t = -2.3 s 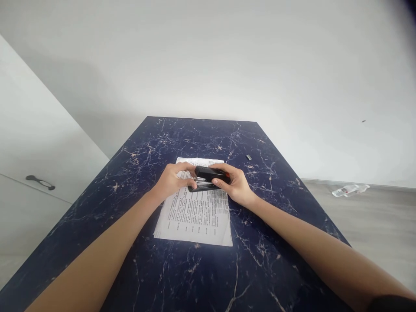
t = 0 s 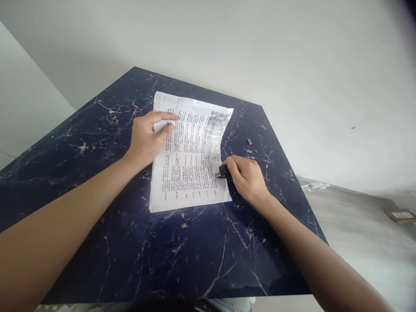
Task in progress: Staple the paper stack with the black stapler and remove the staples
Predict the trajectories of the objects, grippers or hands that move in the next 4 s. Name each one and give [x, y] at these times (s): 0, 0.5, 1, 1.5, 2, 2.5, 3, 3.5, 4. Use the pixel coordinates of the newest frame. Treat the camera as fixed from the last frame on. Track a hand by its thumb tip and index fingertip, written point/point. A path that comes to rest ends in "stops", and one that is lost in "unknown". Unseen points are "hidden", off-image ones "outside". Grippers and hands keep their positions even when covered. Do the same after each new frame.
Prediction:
black stapler: [226, 172] [228, 173] [224, 172] [222, 173] [219, 173] [235, 163] [248, 154] [197, 161] [256, 193]
stack of printed paper: [189, 154] [191, 154] [193, 155] [193, 154] [194, 155] [193, 159] [187, 168] [191, 174] [244, 193]
left hand: [176, 125]/[180, 120] [177, 125]/[182, 120] [179, 126]/[183, 121] [180, 126]/[185, 121] [180, 127]/[185, 122] [178, 129]/[185, 124] [175, 142]/[180, 127] [158, 123]/[154, 117] [156, 122]/[153, 118]
right hand: [229, 159]/[231, 175] [235, 162]/[220, 159] [228, 163]/[214, 157] [225, 164]/[213, 157] [222, 165]/[213, 158] [218, 166]/[214, 161] [246, 157]/[252, 158] [202, 169]/[202, 162] unknown

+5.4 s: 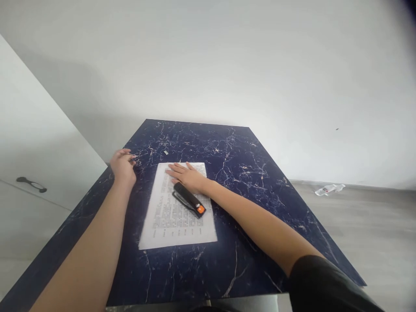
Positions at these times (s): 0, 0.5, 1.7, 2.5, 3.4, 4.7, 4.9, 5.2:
black stapler: [189, 200] [189, 200] [208, 174] [200, 170] [206, 178] stops
stack of printed paper: [179, 206] [209, 212] stops
small strip of staples: hidden hidden hidden hidden [198, 201] [210, 197] [210, 200] [230, 166]
left hand: [133, 156]/[131, 153] [190, 188]/[194, 184] [189, 185]/[192, 167] [194, 164]/[195, 162] [188, 165]/[193, 164] [168, 161]/[171, 155] [170, 163]/[174, 158] [168, 161]/[172, 153]
right hand: [173, 180]/[166, 172] [209, 191]/[210, 188] [222, 173]/[214, 163] [216, 184]/[205, 179] [213, 177]/[212, 168] [218, 200]/[211, 198] [215, 203]/[209, 206] [234, 171]/[231, 172]

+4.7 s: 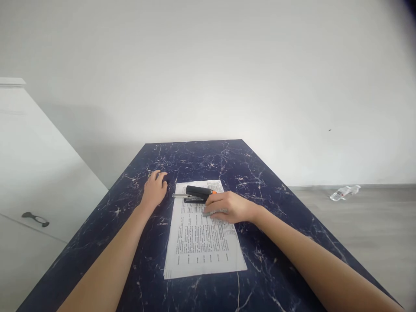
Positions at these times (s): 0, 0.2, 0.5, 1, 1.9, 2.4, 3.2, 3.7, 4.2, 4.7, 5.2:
black stapler: [199, 194] [199, 194] [199, 194] [199, 194] [199, 195] [199, 195] [200, 200] [229, 180] [233, 181] [229, 192] [223, 198]
stack of printed paper: [203, 230] [203, 230] [203, 230] [203, 230] [203, 230] [203, 230] [203, 230] [206, 230] [194, 226] [187, 206] [185, 200]
small strip of staples: [163, 173] [163, 173] hidden hidden [180, 195] hidden hidden hidden hidden hidden hidden
small strip of staples: [204, 214] [205, 218] [222, 180] [230, 178] [242, 175] stops
left hand: [165, 182]/[167, 175] [167, 183]/[171, 178] [164, 181]/[168, 173] [165, 182]/[168, 177] [179, 195]/[185, 194] [181, 197]/[186, 197] [191, 202]/[194, 194] [184, 192]/[177, 183] [178, 186]/[182, 184] [174, 182]/[175, 174] [172, 179]/[171, 170]
right hand: [213, 216]/[205, 216] [210, 220]/[205, 224] [226, 185]/[224, 186] [239, 171]/[237, 172] [206, 201]/[200, 189] [206, 201]/[200, 189] [205, 202]/[202, 194] [230, 184]/[230, 179] [233, 186]/[232, 181] [230, 195]/[227, 190] [227, 201]/[221, 196]

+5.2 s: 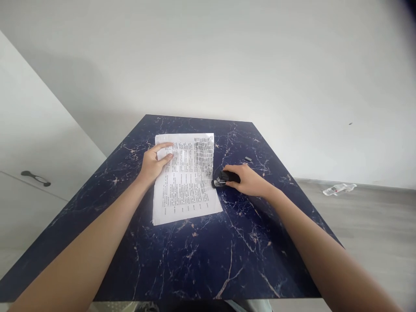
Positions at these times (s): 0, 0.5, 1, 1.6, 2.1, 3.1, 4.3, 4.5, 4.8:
black stapler: [226, 179] [227, 181] [223, 183] [219, 188] [220, 189] [219, 187] [223, 195] [249, 197] [257, 205]
stack of printed paper: [186, 178] [186, 184] [189, 184] [190, 181] [190, 180] [191, 183] [226, 209] [250, 208] [252, 210]
left hand: [172, 154]/[172, 145] [174, 155]/[174, 145] [179, 159]/[179, 144] [182, 158]/[179, 143] [183, 158]/[179, 142] [182, 159]/[182, 145] [170, 153]/[167, 150] [170, 153]/[168, 150] [162, 151]/[163, 151]
right hand: [229, 183]/[223, 178] [225, 187]/[222, 182] [220, 171]/[231, 183] [219, 173]/[222, 187] [219, 173]/[218, 185] [219, 173]/[224, 185] [226, 201]/[224, 195] [246, 204]/[247, 196] [236, 165]/[241, 156]

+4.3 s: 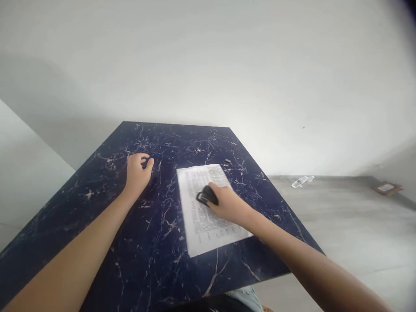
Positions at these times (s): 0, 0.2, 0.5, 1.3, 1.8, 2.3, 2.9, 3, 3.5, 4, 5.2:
black stapler: [207, 197] [231, 196] [238, 202] [238, 202] [238, 202] [191, 196] [199, 176] [199, 176] [199, 176] [189, 174] [195, 176]
stack of printed paper: [211, 210] [233, 206] [234, 208] [139, 218] [182, 214] [196, 208] stops
left hand: [153, 160]/[150, 157] [153, 159]/[151, 157] [144, 158]/[146, 158] [111, 161]/[108, 157] [144, 161]/[152, 164] [180, 188]/[187, 184] [179, 191]/[184, 174] [178, 191]/[184, 175] [180, 192]/[184, 174] [177, 169]/[179, 165] [193, 187]/[183, 178]
right hand: [210, 201]/[208, 197] [228, 202]/[229, 195] [218, 168]/[222, 159] [121, 175]/[126, 162] [174, 188]/[168, 177] [195, 208]/[196, 198] [206, 172]/[198, 165] [212, 171]/[202, 166] [210, 171]/[202, 167] [202, 181]/[190, 178] [194, 188]/[190, 185]

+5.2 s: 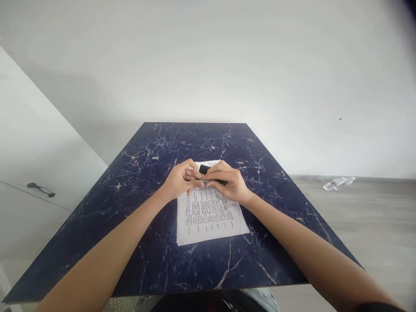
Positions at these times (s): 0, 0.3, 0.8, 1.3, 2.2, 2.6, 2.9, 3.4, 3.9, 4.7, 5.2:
black stapler: [208, 173] [213, 176] [213, 176] [213, 176] [213, 175] [214, 178] [212, 179] [241, 162] [230, 177] [221, 183] [217, 186]
stack of printed paper: [209, 205] [209, 205] [209, 205] [209, 205] [209, 205] [209, 205] [209, 205] [202, 202] [195, 195] [195, 191] [195, 190]
small strip of staples: [202, 180] [232, 159] [243, 162] stops
small strip of staples: [155, 158] [158, 160] [163, 164] [186, 168] hidden hidden hidden hidden hidden hidden hidden
left hand: [205, 184]/[196, 175] [164, 156]/[166, 153] [163, 164]/[166, 165] [190, 171]/[187, 169] [196, 175]/[198, 174] [194, 181]/[198, 173] [203, 181]/[205, 171] [189, 171]/[186, 169] [184, 165]/[182, 163] stops
right hand: [207, 185]/[203, 181] [234, 158]/[234, 160] [245, 159]/[248, 161] [231, 165]/[232, 167] [216, 178]/[213, 170] [217, 181]/[213, 172] [216, 183]/[211, 172] [241, 165]/[242, 158] [232, 184]/[229, 177] [219, 177]/[221, 182] [219, 174]/[221, 182]

